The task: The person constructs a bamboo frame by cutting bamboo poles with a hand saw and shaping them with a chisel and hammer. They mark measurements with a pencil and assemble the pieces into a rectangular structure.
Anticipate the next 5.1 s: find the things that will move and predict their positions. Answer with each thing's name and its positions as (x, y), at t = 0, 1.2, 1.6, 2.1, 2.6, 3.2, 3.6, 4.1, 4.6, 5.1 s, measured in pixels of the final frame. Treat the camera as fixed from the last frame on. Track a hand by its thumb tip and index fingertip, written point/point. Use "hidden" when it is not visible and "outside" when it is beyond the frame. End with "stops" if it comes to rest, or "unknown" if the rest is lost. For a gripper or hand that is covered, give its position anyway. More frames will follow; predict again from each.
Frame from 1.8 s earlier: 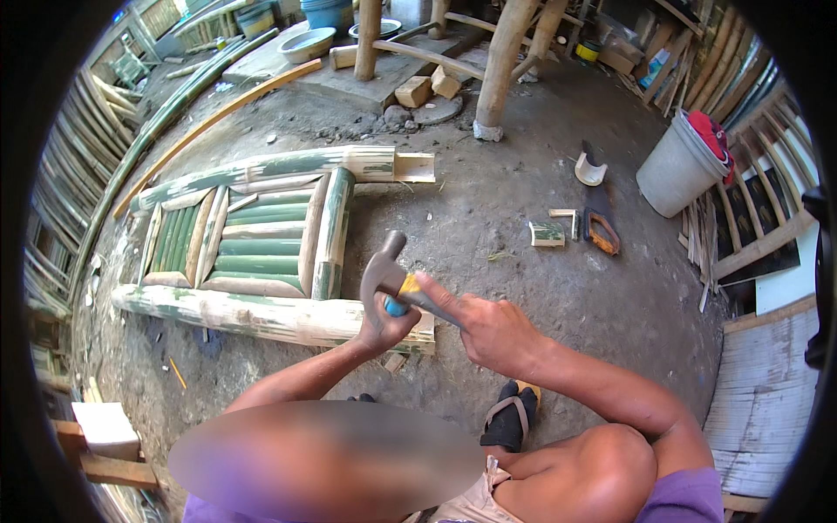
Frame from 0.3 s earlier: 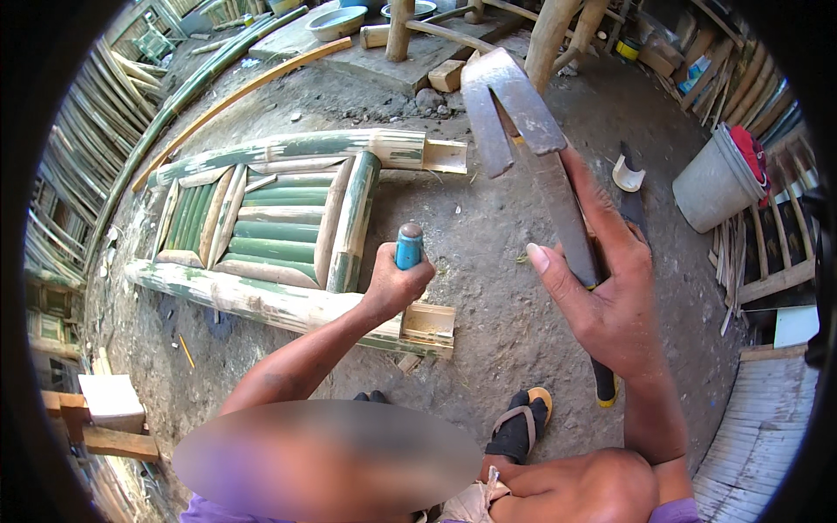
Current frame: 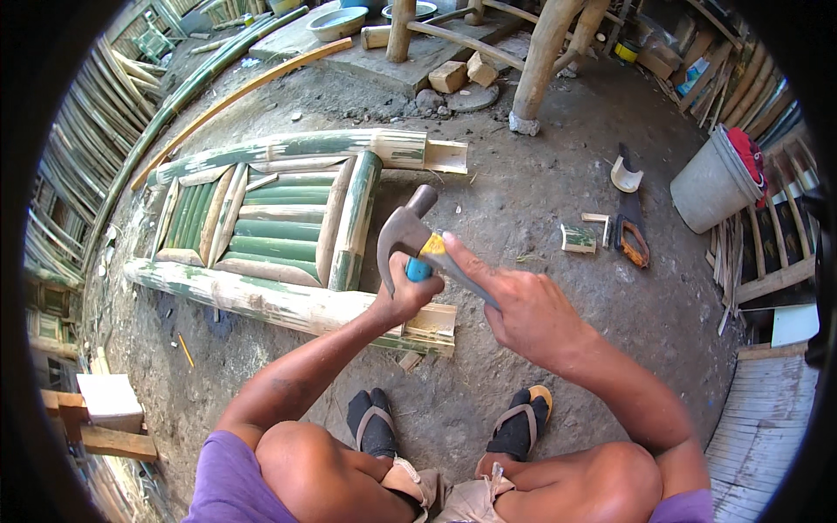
claw hammer with yellow and black handle: (458, 268) (581, 189) (546, 231) (536, 248) (540, 269) (576, 206) (558, 217) (543, 238) (517, 314) (521, 326)
blue-handled chisel: (416, 273) (423, 291) (428, 293) (426, 281) (446, 243) (435, 253) (435, 270) (438, 279) (435, 215) (419, 245)
left hand: (438, 280)/(428, 286) (440, 299)/(429, 300) (443, 298)/(429, 300) (438, 291)/(427, 295) (470, 245)/(454, 264) (445, 270)/(430, 280) (441, 288)/(429, 293) (444, 291)/(432, 294) (452, 224)/(438, 234) (425, 263)/(415, 256)
right hand: (502, 303)/(459, 237) (553, 261)/(558, 160) (560, 275)/(564, 183) (543, 291)/(548, 211) (537, 277)/(540, 211) (551, 232)/(560, 161) (550, 239)/(553, 155) (546, 255)/(552, 185) (513, 315)/(511, 289) (420, 344)/(410, 341)

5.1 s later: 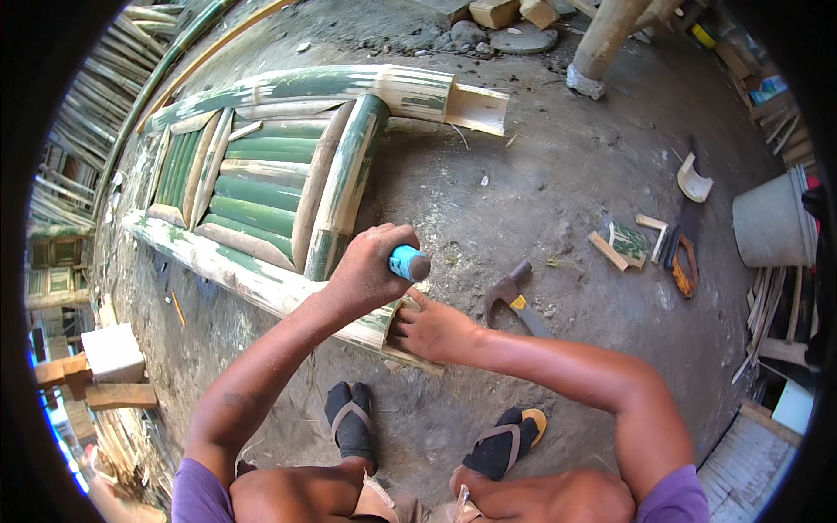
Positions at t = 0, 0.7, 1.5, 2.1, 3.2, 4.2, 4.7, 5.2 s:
blue-handled chisel: (404, 264) (431, 234) (562, 246) stops
left hand: (424, 264)/(411, 253) (450, 248)/(440, 232) (435, 317)/(446, 305) (452, 297)/(462, 292) unknown
right hand: (412, 343)/(402, 335) (462, 332)/(458, 303) (557, 295)/(569, 272) (516, 309)/(524, 288) unknown

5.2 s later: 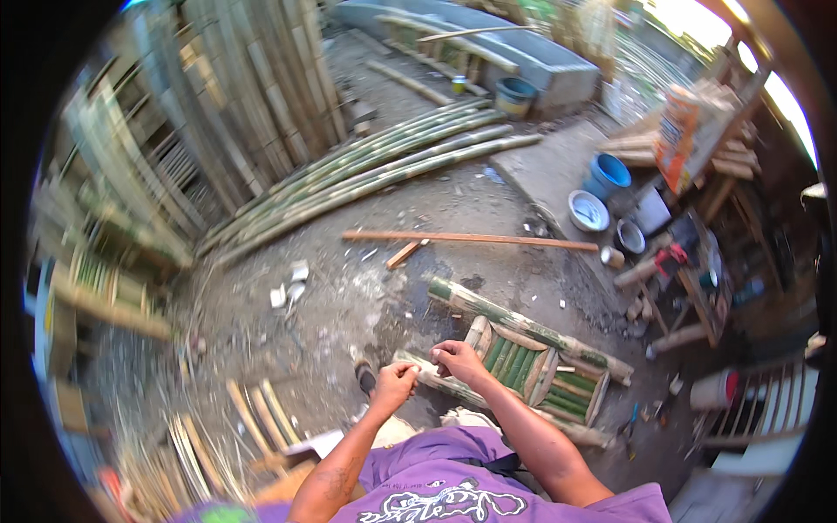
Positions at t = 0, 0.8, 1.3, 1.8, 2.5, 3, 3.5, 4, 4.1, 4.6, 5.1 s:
green bamboo frame with slats: (526, 366) (526, 366) (523, 384) (512, 372) (509, 366) (514, 367) (514, 367) (521, 379) (521, 380) (526, 362) (492, 300)
yellow pencil: (474, 439) (474, 439) (474, 439) (474, 439) (468, 398) (441, 350) (432, 324) (432, 350) (428, 352) (447, 377) (390, 309)
left hand: (416, 368)/(420, 370) (417, 335)/(418, 337) (395, 356)/(388, 360) (418, 366)/(421, 361) (429, 380)/(430, 380) (444, 348)/(445, 351) (433, 322)/(436, 325) (401, 352)/(393, 355) (399, 359)/(394, 364) (398, 335)/(400, 340) (354, 244)/(355, 247)
right hand: (435, 350)/(431, 352) (442, 369)/(440, 368) (435, 384)/(433, 387) (460, 428)/(455, 428) (450, 399)/(451, 403) (427, 362)/(431, 366) (420, 341)/(426, 343) (425, 359)/(426, 358) (428, 361)/(426, 363) (449, 370)/(444, 389) (411, 298)/(399, 310)

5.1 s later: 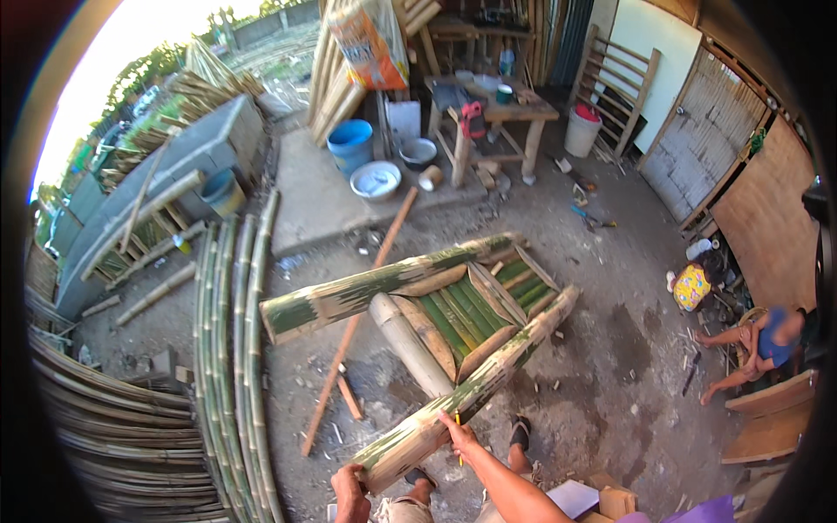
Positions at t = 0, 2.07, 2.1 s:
green bamboo frame with slats: (455, 318) (604, 161) (603, 155)
yellow pencil: (459, 438) (708, 70) (703, 60)
left hand: (361, 462)/(363, 461) (702, 53)/(695, 39) (693, 48)/(685, 33)
right hand: (443, 410)/(446, 425) (707, 61)/(703, 52) (702, 55)/(698, 47)

